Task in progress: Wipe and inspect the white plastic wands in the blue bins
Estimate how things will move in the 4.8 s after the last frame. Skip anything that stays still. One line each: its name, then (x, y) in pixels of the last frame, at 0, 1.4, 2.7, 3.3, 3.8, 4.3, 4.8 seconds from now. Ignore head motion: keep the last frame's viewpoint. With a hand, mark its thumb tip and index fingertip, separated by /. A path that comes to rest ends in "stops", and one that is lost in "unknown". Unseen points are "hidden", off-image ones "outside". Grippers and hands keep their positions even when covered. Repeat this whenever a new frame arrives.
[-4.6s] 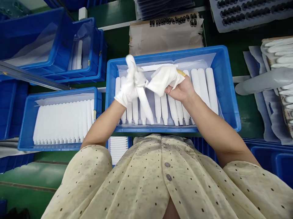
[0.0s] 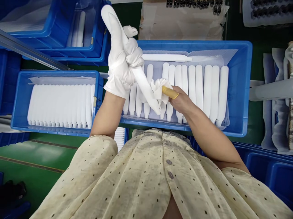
white plastic wand: (131, 61) (139, 64) (144, 70) (142, 70) (144, 72) (146, 72) (149, 77)
white wiping cloth: (160, 90) (158, 95) (161, 98) (161, 98) (158, 96) (159, 98) (159, 103)
left hand: (112, 25)/(131, 35) (123, 34)/(141, 41) (130, 29)/(148, 48) (123, 17)/(140, 38) (129, 26)/(149, 46) (138, 21)/(156, 52) (140, 40)/(157, 54)
right hand: (156, 91)/(159, 100) (154, 98)/(156, 98) (150, 104)/(157, 104) (152, 102)/(156, 103) (153, 104)/(157, 103) (153, 105)/(155, 103) (153, 109)/(157, 106)

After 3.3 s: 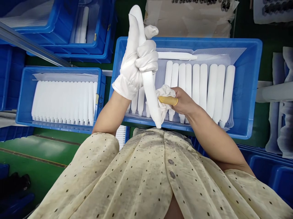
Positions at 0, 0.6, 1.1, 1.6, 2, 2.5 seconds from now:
white plastic wand: (146, 68) (148, 70) (151, 70) (153, 75) (151, 74) (149, 70)
left hand: (128, 11)/(146, 34) (134, 22)/(155, 43) (144, 16)/(162, 49) (145, 37)/(163, 52) (142, 23)/(159, 48) (130, 15)/(147, 36)
right hand: (156, 101)/(160, 102) (156, 103)/(160, 102) (156, 104)/(158, 103) (156, 108)/(160, 105) (152, 106)/(157, 103) (161, 83)/(155, 93)

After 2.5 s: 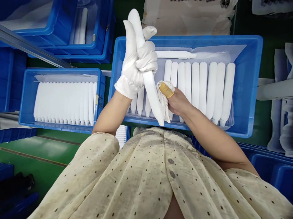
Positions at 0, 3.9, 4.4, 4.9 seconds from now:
white plastic wand: (146, 69) outside hidden hidden
right hand: (159, 82)/(154, 93) outside unknown

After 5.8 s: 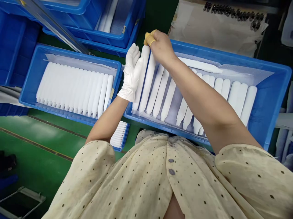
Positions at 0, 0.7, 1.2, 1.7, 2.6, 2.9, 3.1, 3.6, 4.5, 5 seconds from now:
white plastic wand: (141, 78) (163, 55) (166, 77) (172, 72) (187, 61) (185, 58) (183, 65) (180, 66) (131, 29) (148, 73)
white plastic wand: (147, 82) (183, 43) (184, 80) (193, 75) (214, 63) (210, 69) (217, 65) (208, 68) (185, 83) hidden
left hand: (143, 55)/(142, 46) outside unknown
right hand: (143, 33)/(147, 44) (168, 108)/(162, 88) (181, 118)/(171, 102) (212, 78)/(181, 84) (200, 85)/(195, 67) (202, 83)/(197, 67) (209, 79)/(206, 60) (189, 90)/(194, 70) (177, 92)/(175, 77) (138, 86)/(140, 86)

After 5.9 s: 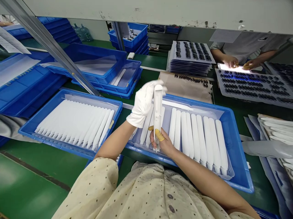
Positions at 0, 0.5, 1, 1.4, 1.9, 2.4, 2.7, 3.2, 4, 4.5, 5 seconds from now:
white plastic wand: (157, 117) (141, 120) stops
white plastic wand: (146, 125) (146, 125) (148, 123) (160, 120) (164, 112) (173, 104) (180, 111) (172, 112) (173, 101) (174, 105) (157, 110)
white plastic wand: (151, 129) (151, 129) (153, 125) (164, 120) (175, 114) (186, 105) (181, 112) (181, 112) (175, 108) (178, 116) (179, 123)
left hand: (152, 81)/(159, 81) (149, 112)/(149, 106) (148, 113)/(149, 107) (161, 116)/(164, 112) (165, 97)/(169, 97) (158, 100)/(165, 102) (164, 108)/(166, 109) (158, 106)/(165, 106) (160, 110)/(166, 114) (158, 96)/(160, 97) (156, 102)/(156, 102)
right hand: (155, 128)/(151, 132) (144, 119)/(145, 122) (152, 98)/(152, 102) (171, 95)/(159, 97) (162, 124)/(161, 119) (172, 117)/(171, 110) (172, 117)/(170, 114) (172, 117)/(172, 110) (167, 125)/(166, 114) (168, 124)/(168, 115) (170, 122)/(170, 115)

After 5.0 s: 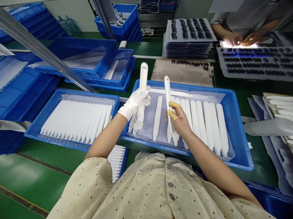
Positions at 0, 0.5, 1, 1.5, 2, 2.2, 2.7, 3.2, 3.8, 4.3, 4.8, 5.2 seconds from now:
white plastic wand: (142, 97) (145, 115) (145, 117) stops
white plastic wand: (170, 109) (162, 116) (150, 119) stops
white plastic wand: (157, 118) (157, 118) (157, 118) (157, 118) (157, 118) (157, 119) (163, 113) (164, 111) (157, 106) (155, 109) (164, 93) (168, 92)
white plastic wand: (170, 125) (170, 125) (170, 125) (170, 120) (166, 119) (166, 119) (168, 111) (167, 104) (161, 103) (158, 105) (169, 92) (177, 96)
left hand: (151, 92)/(152, 91) (150, 109)/(149, 104) (151, 111)/(155, 104) (150, 114)/(155, 106) (152, 109)/(155, 103) (152, 106)/(154, 101) (167, 104)/(170, 102) (163, 100)/(167, 95) (162, 104)/(169, 97) (154, 88)/(166, 92) (167, 103)/(173, 104) (159, 93)/(163, 94)
right hand: (166, 111)/(167, 104) (161, 118)/(159, 108) (160, 102)/(160, 102) (165, 94)/(166, 98) (160, 97)/(161, 96) (157, 98)/(159, 96) (169, 86)/(162, 90) (164, 110)/(164, 111) (164, 110)/(165, 113) (162, 114)/(157, 118) (160, 114)/(162, 115) (173, 106)/(173, 98)

